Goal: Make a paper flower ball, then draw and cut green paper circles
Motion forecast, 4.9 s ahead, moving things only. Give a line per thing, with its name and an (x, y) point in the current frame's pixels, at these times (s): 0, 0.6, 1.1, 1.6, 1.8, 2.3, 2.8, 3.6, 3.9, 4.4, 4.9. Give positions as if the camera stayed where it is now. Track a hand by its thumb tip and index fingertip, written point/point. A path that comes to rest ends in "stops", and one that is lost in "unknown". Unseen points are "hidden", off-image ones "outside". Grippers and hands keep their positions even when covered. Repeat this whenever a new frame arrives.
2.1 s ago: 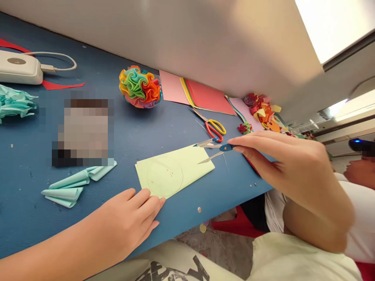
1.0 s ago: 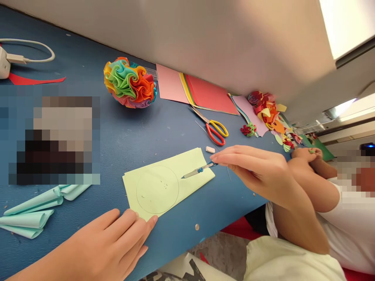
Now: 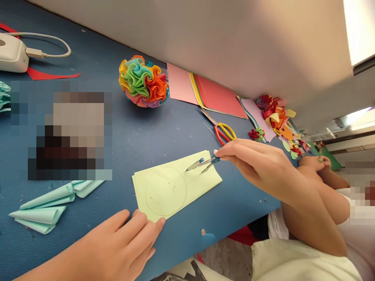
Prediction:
blue and silver drawing compass: (204, 163) (220, 163) (224, 180) (221, 178) (217, 173) (203, 177) (207, 184) (220, 180) (224, 172) (227, 161) (241, 186)
left hand: (144, 262)/(158, 240) (146, 256)/(162, 235) (153, 249)/(166, 232) (153, 249)/(163, 231) (153, 247)/(164, 230) (151, 250)/(158, 236) (149, 248)/(165, 227) (148, 246)/(162, 232) (185, 225)/(185, 220) (197, 200)/(199, 187) (198, 191)/(196, 185)
right hand: (233, 156)/(221, 159) (241, 161)/(238, 163) (240, 180)/(248, 189) (238, 167)/(251, 181) (235, 159)/(250, 172) (224, 181)/(244, 197) (235, 192)/(249, 214) (236, 176)/(248, 184) (236, 160)/(243, 169) (243, 145)/(248, 154) (240, 158)/(234, 151)

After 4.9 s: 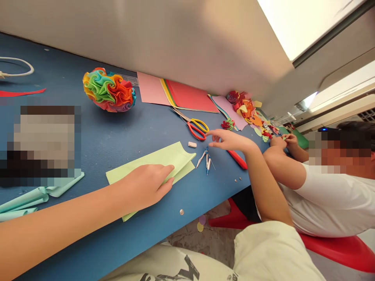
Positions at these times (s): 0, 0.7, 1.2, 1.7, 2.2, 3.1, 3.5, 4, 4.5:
folded light green paper: (152, 172) (152, 171) (152, 171) (152, 172) (144, 172) stops
left hand: (170, 177)/(172, 174) (171, 179)/(174, 168) (170, 179)/(175, 169) (161, 182)/(176, 172) (158, 180)/(173, 171) (155, 191)/(168, 187) (161, 199)/(169, 189) (158, 204)/(169, 192) (139, 209)/(147, 203)
right hand: (208, 145)/(205, 141) (195, 159)/(190, 148) (196, 157)/(192, 143) (198, 158)/(191, 145) (188, 173)/(178, 153) (185, 184)/(182, 176) (177, 196)/(175, 184) (174, 200)/(174, 186) (178, 198)/(181, 183)

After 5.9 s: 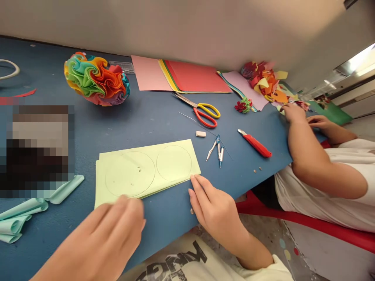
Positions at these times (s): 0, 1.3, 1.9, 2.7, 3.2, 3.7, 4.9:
blue and silver drawing compass: (217, 150) (186, 149) (182, 150) (181, 169) (188, 168) (182, 171) (226, 145)
left hand: (136, 220)/(148, 208) (153, 206)/(168, 189) (154, 206)/(168, 190) (153, 208)/(162, 195) (153, 207)/(164, 192) (153, 207)/(164, 192) (165, 201)/(178, 179)
right hand: (193, 191)/(192, 179) (208, 138)/(203, 136) (199, 142)/(195, 141) (197, 166)/(183, 163) (206, 166)/(192, 162) (194, 170)/(181, 164) (241, 157)/(226, 145)

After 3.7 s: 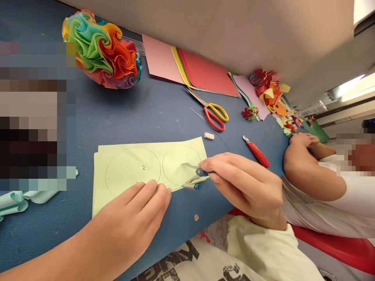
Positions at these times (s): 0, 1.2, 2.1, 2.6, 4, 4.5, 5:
blue and silver drawing compass: (195, 176) (249, 155) (217, 144) stops
folded light green paper: (152, 170) (152, 170) (152, 170) (152, 170) (157, 174) (148, 176) (149, 176)
left hand: (157, 212)/(169, 196) (171, 207)/(186, 183) (158, 210)/(186, 188) (156, 226)/(178, 197) (110, 210)/(108, 212) (109, 191)/(118, 163) (109, 193)/(113, 159)
right hand: (213, 178)/(204, 172) (267, 171)/(265, 159) (164, 247)/(170, 186) (164, 244)/(172, 190) (195, 192)/(199, 179) (128, 184)/(115, 150) (149, 174)/(141, 140)

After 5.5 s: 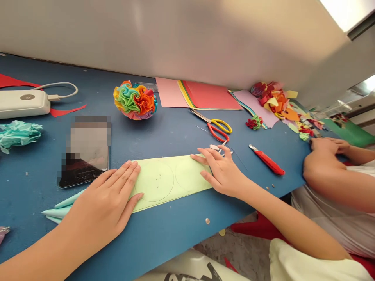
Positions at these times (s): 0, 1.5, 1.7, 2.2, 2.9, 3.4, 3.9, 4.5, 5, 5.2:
folded light green paper: (173, 180) (169, 181) (175, 184) (174, 187) (176, 184) (177, 180) stops
left hand: (138, 194)/(144, 168) (140, 171)/(129, 174) (148, 171)/(143, 171) (154, 166)/(153, 172) (155, 167)/(149, 174) (148, 165)/(156, 150) (164, 193)/(168, 168) (164, 195)/(168, 169) (152, 200)/(169, 170) (154, 198)/(170, 171)
right hand: (201, 170)/(195, 152) (193, 134)/(189, 129) (171, 165)/(169, 171) (172, 164)/(172, 170) (173, 162)/(173, 167) (171, 160)/(169, 165) (172, 161)/(165, 160) (161, 187)/(159, 161) (158, 277)/(148, 214) outside/(155, 215)

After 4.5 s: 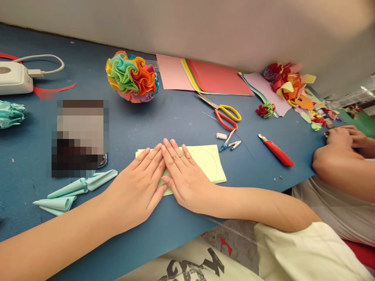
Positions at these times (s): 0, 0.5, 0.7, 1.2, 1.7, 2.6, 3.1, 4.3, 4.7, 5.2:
left hand: (166, 186)/(170, 159) (153, 190)/(172, 159) (156, 189)/(173, 160) (165, 191)/(175, 157) (158, 188)/(173, 159) (163, 193)/(171, 158) (158, 192)/(170, 157) (157, 193)/(169, 159) (155, 195)/(161, 159) (155, 195)/(161, 159)
right hand: (164, 177)/(160, 149) (161, 269)/(150, 206) (160, 274)/(158, 206) (204, 238)/(220, 184) (224, 207)/(222, 176) (216, 174)/(207, 155) (160, 244)/(162, 198) (179, 180)/(181, 152) (179, 182)/(182, 153) (179, 185)/(183, 153)

